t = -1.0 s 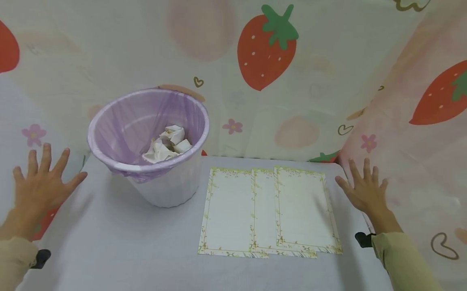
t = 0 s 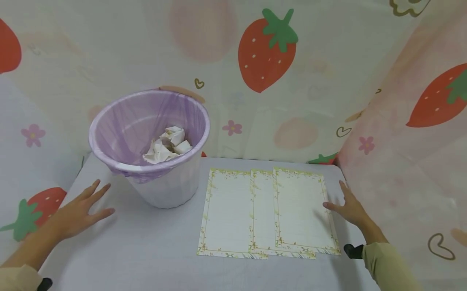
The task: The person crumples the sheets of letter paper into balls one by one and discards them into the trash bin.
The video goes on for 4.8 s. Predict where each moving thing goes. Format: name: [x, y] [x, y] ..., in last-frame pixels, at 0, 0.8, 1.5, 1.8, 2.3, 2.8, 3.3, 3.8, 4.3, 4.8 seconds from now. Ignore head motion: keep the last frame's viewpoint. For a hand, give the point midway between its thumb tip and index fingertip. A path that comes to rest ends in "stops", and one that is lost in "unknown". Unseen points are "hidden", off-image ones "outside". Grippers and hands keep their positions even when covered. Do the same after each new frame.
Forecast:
floral-bordered letter paper sheet: [303, 209] [303, 209] [303, 209] [303, 209] [303, 209] [303, 209] [303, 209] [301, 208] [300, 207] [290, 205]
left hand: [117, 192] [161, 210] [191, 203] [200, 199] [202, 195] [204, 194] [212, 191] [227, 193] [228, 190] [234, 189]
right hand: [322, 188] [320, 195] [317, 195] [317, 196] [316, 199] [316, 200] [316, 199] [318, 201] [317, 199] [308, 197]

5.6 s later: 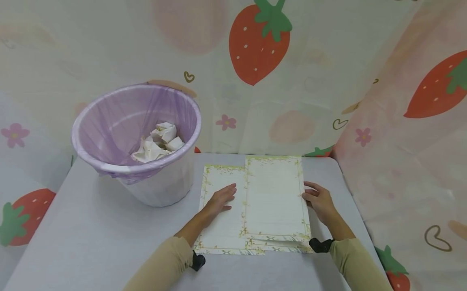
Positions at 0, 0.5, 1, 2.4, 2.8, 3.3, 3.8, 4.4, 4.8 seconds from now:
floral-bordered letter paper sheet: [275, 196] [266, 192] [261, 189] [259, 175] [262, 170] [262, 169] [262, 167] [262, 170] [262, 182]
left hand: [233, 184] [231, 180] [228, 177] [222, 166] [224, 163] stops
right hand: [295, 185] [289, 181] [285, 178] [286, 169] [290, 163] [292, 161] [290, 163] stops

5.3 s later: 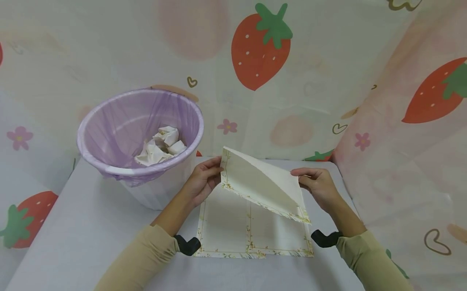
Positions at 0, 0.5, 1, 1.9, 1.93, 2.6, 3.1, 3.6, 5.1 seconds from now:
floral-bordered letter paper sheet: [263, 184] [262, 186] [262, 162] [257, 162] [258, 162] [260, 158] [258, 162] [251, 181] [253, 182]
left hand: [222, 162] [224, 161] [222, 163] [222, 163] [222, 164] [228, 171] [223, 155] [242, 164] [236, 173]
right hand: [287, 174] [285, 176] [279, 177] [278, 184] [278, 183] [284, 173] [287, 175] [277, 183] [271, 179]

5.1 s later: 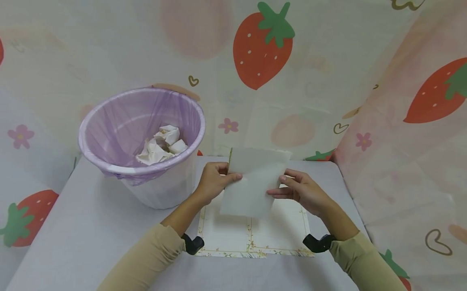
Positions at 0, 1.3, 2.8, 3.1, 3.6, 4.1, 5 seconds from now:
floral-bordered letter paper sheet: [254, 182] [249, 185] [259, 190] [257, 193] [255, 193] [251, 193] [248, 195]
left hand: [237, 172] [235, 164] [236, 168] [248, 181] [245, 184] [240, 184] [237, 187]
right hand: [273, 179] [263, 180] [270, 177] [266, 177] [263, 175] [253, 172] [252, 176]

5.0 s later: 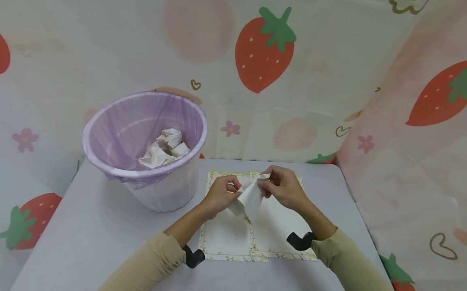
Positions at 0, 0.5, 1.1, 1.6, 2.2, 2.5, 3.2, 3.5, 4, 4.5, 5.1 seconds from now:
floral-bordered letter paper sheet: [250, 197] [250, 199] [250, 202] [248, 202] [250, 200] [250, 200] [252, 202] [252, 208] [246, 212] [245, 210] [246, 206]
left hand: [239, 190] [246, 184] [246, 191] [243, 188] [241, 185] [243, 186] [241, 187] [244, 194] [245, 197] [247, 196] [249, 190]
right hand: [254, 179] [258, 179] [255, 182] [254, 180] [252, 186] [252, 182] [256, 180] [252, 187] [248, 194] [249, 193] [254, 186]

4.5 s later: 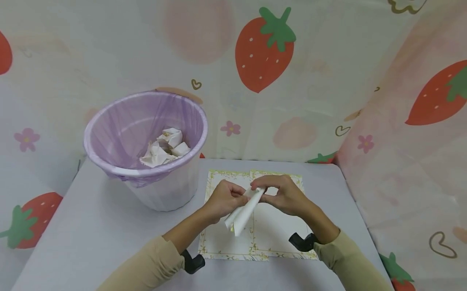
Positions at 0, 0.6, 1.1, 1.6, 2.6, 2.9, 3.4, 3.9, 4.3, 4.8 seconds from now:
floral-bordered letter paper sheet: [245, 209] [246, 205] [246, 206] [241, 193] [240, 186] [242, 186] [248, 185] [251, 186] [249, 196] [245, 199]
left hand: [247, 195] [249, 189] [249, 199] [242, 187] [240, 181] [242, 183] [242, 181] [245, 179] [246, 188] [245, 189]
right hand: [249, 192] [254, 185] [251, 185] [246, 177] [237, 178] [238, 178] [243, 176] [245, 180] [242, 190] [238, 195]

